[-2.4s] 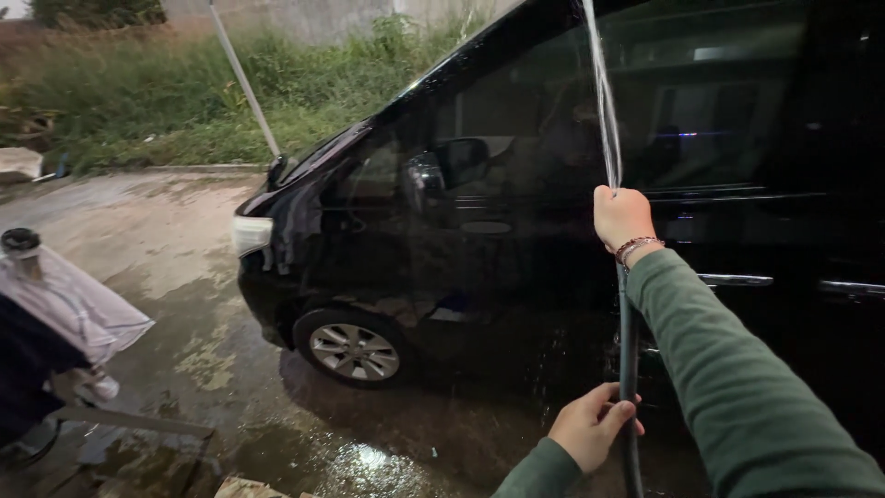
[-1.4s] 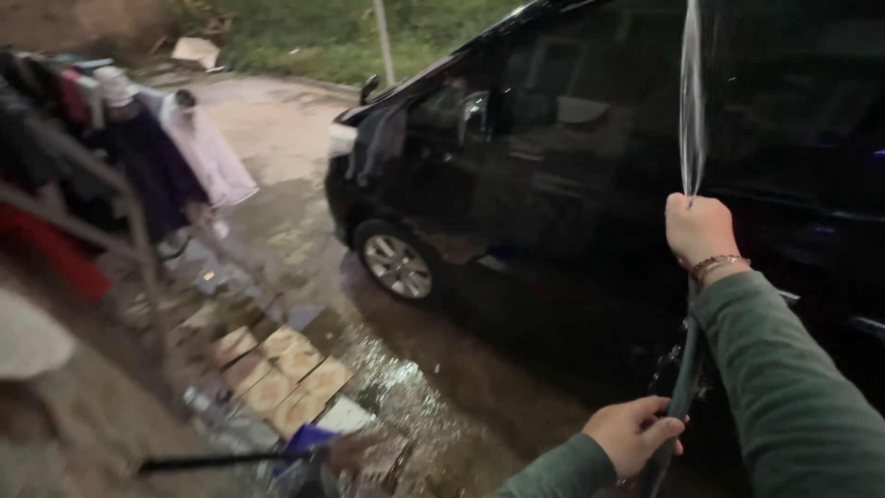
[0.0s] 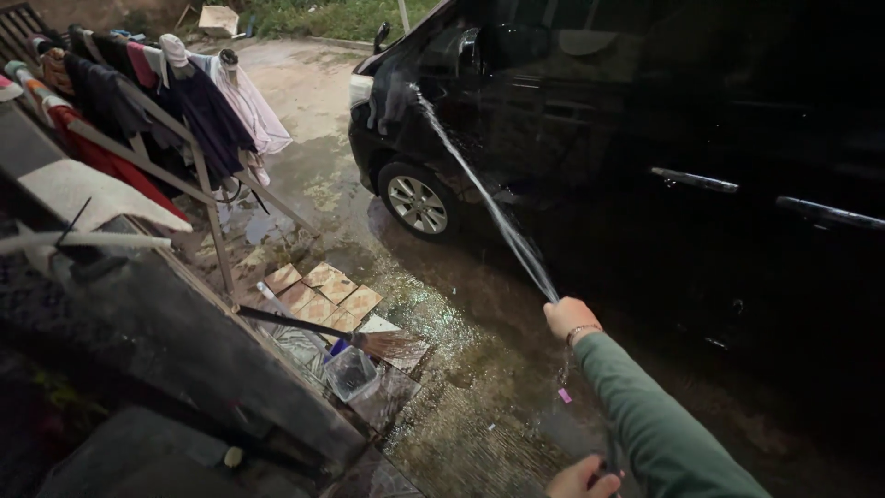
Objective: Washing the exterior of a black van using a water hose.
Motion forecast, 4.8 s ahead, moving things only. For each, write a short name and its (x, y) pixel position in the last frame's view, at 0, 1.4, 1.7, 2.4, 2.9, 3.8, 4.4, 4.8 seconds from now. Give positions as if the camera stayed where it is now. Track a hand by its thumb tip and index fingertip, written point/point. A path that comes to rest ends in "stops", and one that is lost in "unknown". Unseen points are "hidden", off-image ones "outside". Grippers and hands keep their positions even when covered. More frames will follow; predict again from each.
grey-green water hose: (610, 450) (678, 480) outside outside outside outside outside outside
left hand: (615, 478)/(618, 473) outside outside outside outside outside outside unknown
right hand: (547, 303)/(560, 312) (629, 328)/(631, 339) (776, 391)/(759, 417) (698, 485)/outside outside outside outside outside

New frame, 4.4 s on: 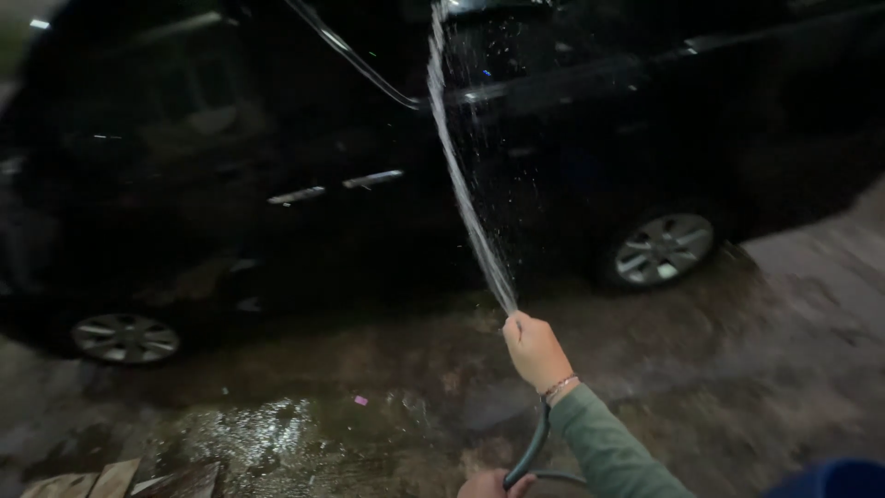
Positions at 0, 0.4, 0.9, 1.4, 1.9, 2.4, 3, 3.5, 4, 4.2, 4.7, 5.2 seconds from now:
grey-green water hose: (536, 440) (546, 352) (529, 319) (511, 288) (502, 289) (586, 298) (576, 265) (545, 223) (527, 199) (511, 185) (494, 166) (500, 166)
right hand: (510, 319)/(511, 331) (532, 245)/(532, 259) (528, 200)/(525, 222) (499, 168)/(499, 190) (499, 166)/(496, 182) (625, 172)/(619, 193) (581, 151)/(581, 172) (510, 130)/(512, 143) (491, 113)/(493, 128) (477, 96)/(478, 112) (459, 78)/(462, 97) (471, 74)/(473, 91)

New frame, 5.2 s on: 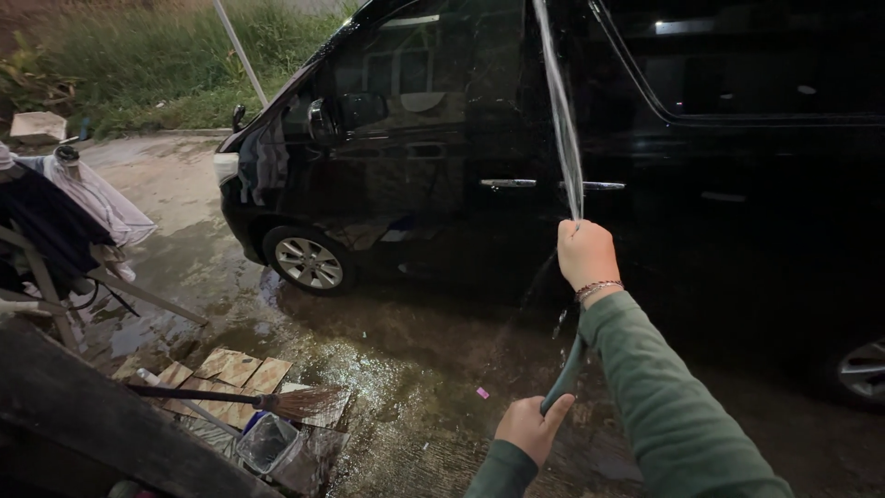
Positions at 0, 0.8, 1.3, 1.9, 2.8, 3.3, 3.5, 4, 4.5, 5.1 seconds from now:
grey-green water hose: (568, 372) (623, 497) outside outside outside outside outside outside outside outside
left hand: (566, 397)/(539, 431) outside outside outside outside outside outside outside outside outside
right hand: (568, 221)/(567, 240) (708, 354)/(695, 381) (852, 488)/outside outside outside outside outside outside outside outside

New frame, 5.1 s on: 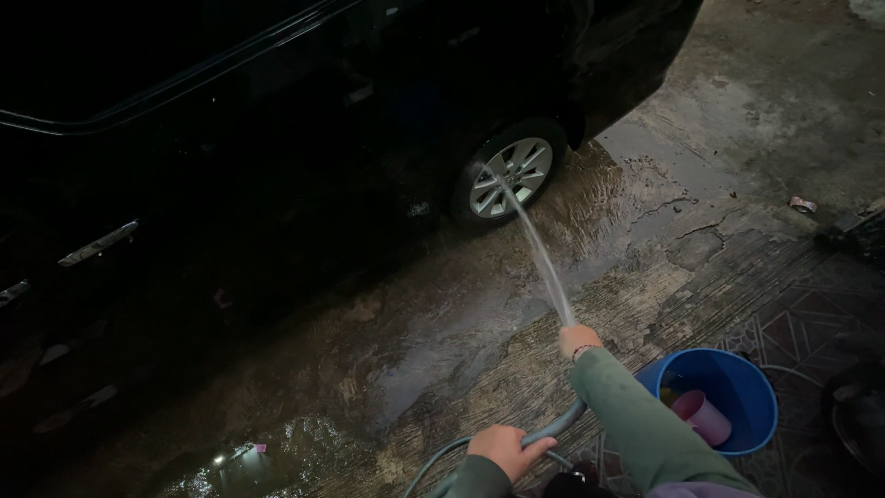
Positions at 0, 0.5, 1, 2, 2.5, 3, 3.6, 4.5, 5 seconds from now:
grey-green water hose: (561, 423) (559, 420) (557, 426) (486, 422) (440, 425) (307, 449) outside outside outside
left hand: (552, 446)/(518, 460) (548, 440)/(512, 453) (545, 446)/(511, 460) (462, 459)/(429, 488) (415, 464)/outside (291, 494)/outside outside outside outside
right hand: (563, 326)/(570, 337) (566, 328)/(572, 338) (570, 332)/(576, 344) (493, 330)/(498, 346) (416, 336)/(429, 346) (244, 377)/(269, 375) outside outside/(46, 485) outside/(52, 489)

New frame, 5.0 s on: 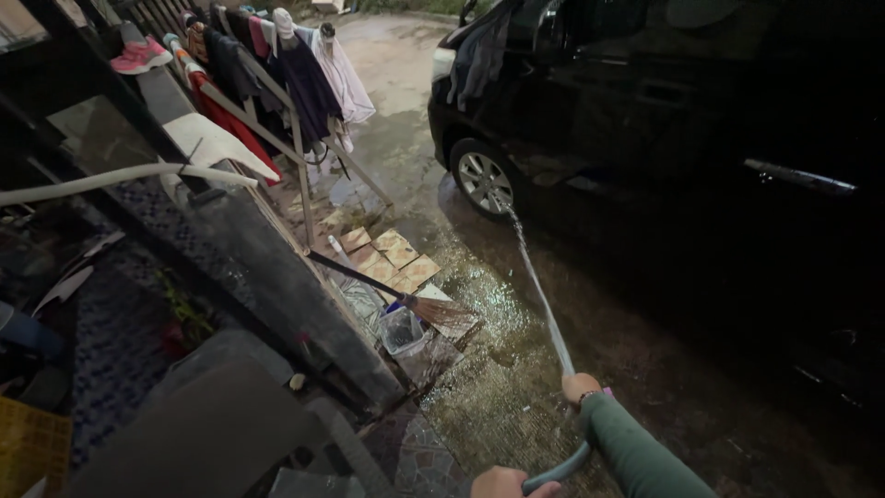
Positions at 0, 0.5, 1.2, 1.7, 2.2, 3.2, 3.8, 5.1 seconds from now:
grey-green water hose: (567, 468) (567, 427) (609, 394) (645, 342) (690, 316) (837, 371) outside hidden
left hand: (553, 487)/(522, 497) (553, 443)/(526, 456) (599, 418)/(576, 432) (632, 367)/(600, 385) (667, 340)/(628, 355) (787, 382)/(726, 378) outside unknown
right hand: (563, 373)/(570, 385) (568, 335)/(575, 347) (615, 268)/(616, 284) (672, 216)/(669, 235) (773, 189)/(761, 209) outside outside unknown

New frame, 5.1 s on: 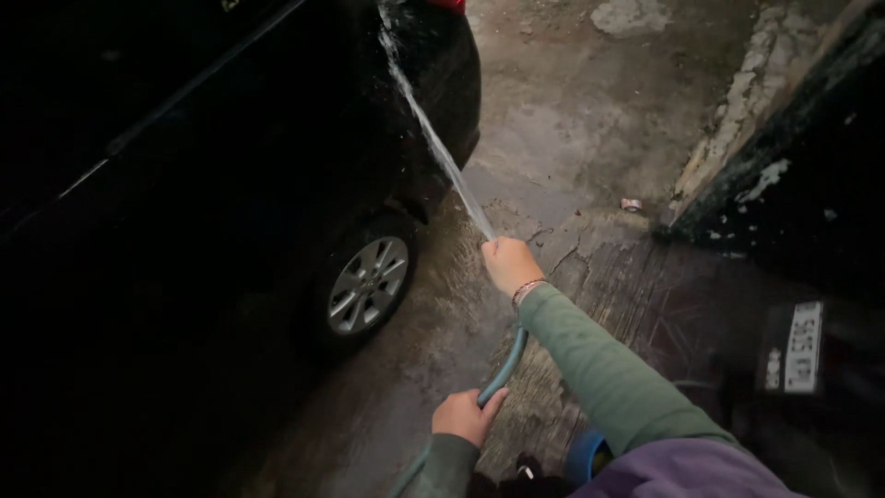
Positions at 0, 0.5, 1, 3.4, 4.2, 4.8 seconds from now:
grey-green water hose: (509, 365) (515, 242) (523, 118) (376, 54) outside (297, 9)
left hand: (504, 393)/(477, 420) (517, 259)/(499, 282) (525, 135)/(512, 157) (357, 30)/(360, 37) (334, 10)/(335, 14) (302, 7)/(306, 19)
right hand: (488, 242)/(493, 253) (486, 155)/(490, 167) (488, 44)/(491, 55) unknown

